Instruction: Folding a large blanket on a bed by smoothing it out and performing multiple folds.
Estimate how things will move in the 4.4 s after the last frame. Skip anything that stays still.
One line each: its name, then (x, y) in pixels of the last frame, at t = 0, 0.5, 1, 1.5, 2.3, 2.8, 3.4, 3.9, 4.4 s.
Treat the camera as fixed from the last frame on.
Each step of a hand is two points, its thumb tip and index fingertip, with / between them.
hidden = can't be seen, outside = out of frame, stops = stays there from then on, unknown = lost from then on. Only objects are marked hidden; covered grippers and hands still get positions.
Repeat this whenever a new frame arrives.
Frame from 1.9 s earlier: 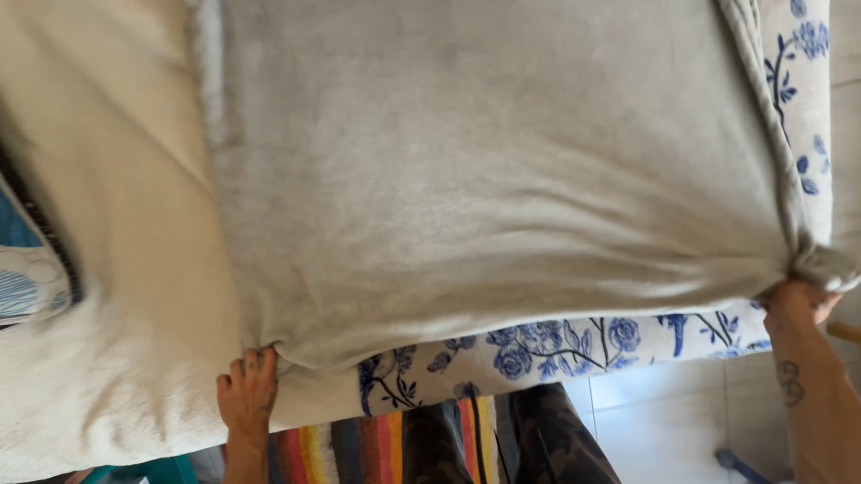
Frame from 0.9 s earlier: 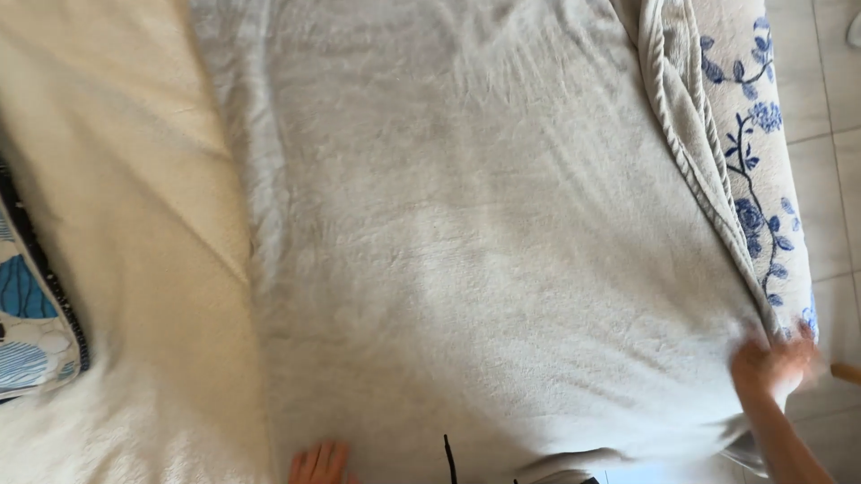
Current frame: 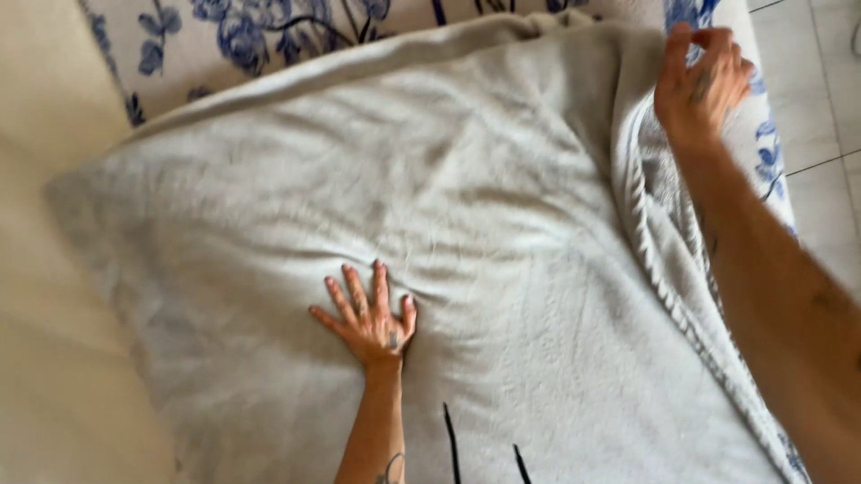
light grey fleece blanket: (430, 276) (425, 238) (428, 239) (436, 222) (432, 243) (442, 223) (434, 231) (445, 229) (462, 239)
right hand: (681, 25)/(682, 41) (592, 15)/(619, 11) (661, 20)/(688, 32) (549, 241)/(568, 258) (738, 14)/(728, 31) outside (652, 66)/(635, 61) outside (726, 19)/(739, 4)

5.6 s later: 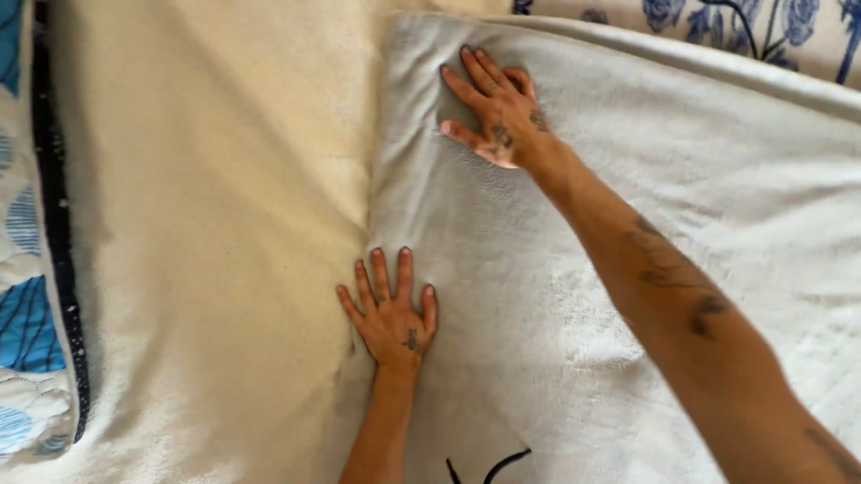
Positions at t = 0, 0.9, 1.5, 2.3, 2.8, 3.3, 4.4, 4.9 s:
light grey fleece blanket: (605, 269) (605, 269) outside outside outside outside (746, 355) (725, 262)
left hand: (427, 285)/(406, 250) (498, 475)/(491, 439) outside outside outside outside (248, 207)/(243, 171) outside
right hand: (443, 124)/(445, 70) outside outside outside outside outside unknown

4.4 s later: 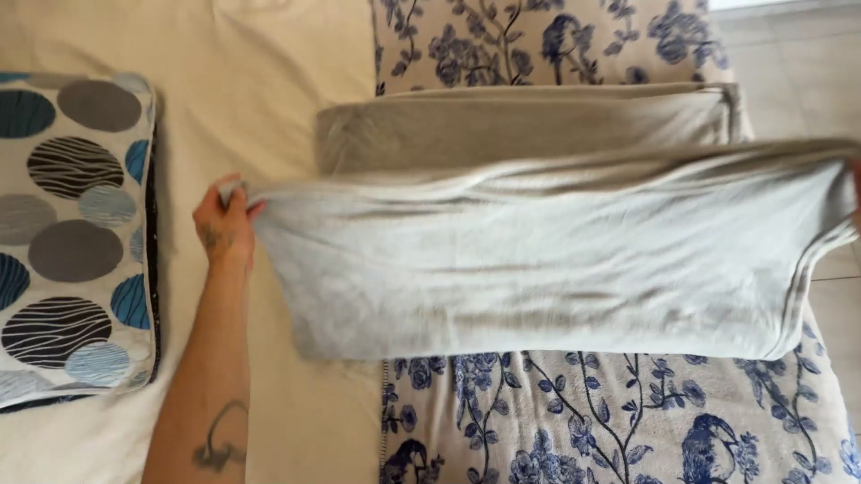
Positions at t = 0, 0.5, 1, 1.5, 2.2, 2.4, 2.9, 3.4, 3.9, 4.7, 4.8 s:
light grey fleece blanket: (538, 235) (521, 191) (521, 194) (528, 189) (519, 190) (519, 199) (512, 286) (547, 279) (473, 281) (459, 273) (482, 280)
left hand: (237, 188)/(235, 175) (259, 92)/(260, 85) (335, 111)/(304, 86) (377, 257)/(354, 239) (331, 298)/(303, 297) (317, 317)/(293, 315) (305, 406)/(276, 407) (328, 362)/(289, 389) (313, 368)/(301, 402) (327, 375)/(316, 377) (351, 381)/(334, 377)

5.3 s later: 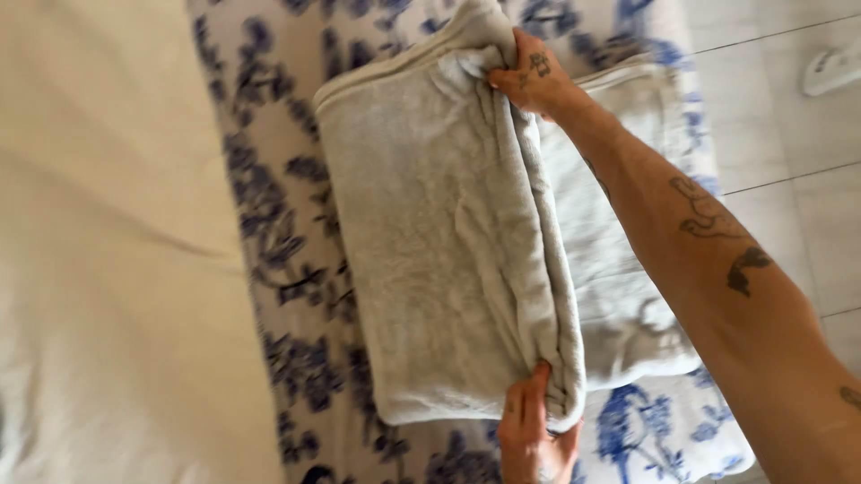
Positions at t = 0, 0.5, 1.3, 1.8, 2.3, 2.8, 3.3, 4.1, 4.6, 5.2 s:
light grey fleece blanket: (484, 235) (576, 229) (576, 229) (564, 282) (606, 273) (581, 191) (581, 191) (486, 288) (45, 327) outside
left hand: (576, 399)/(544, 366) (769, 378)/(739, 343) (535, 405)/(529, 354) (490, 428)/(494, 420) (482, 354)/(473, 302) (544, 202)/(527, 153) (496, 186)/(465, 144) (374, 305)/(357, 300) outside/(19, 408) outside
right hand: (494, 78)/(493, 54) (706, 106)/(731, 79) (601, 399)/(626, 352) (663, 396)/(647, 392) (771, 336)/(739, 273) (609, 181)/(625, 143) (632, 160)/(680, 123) (584, 246)/(606, 239) (199, 199)/(221, 183) outside

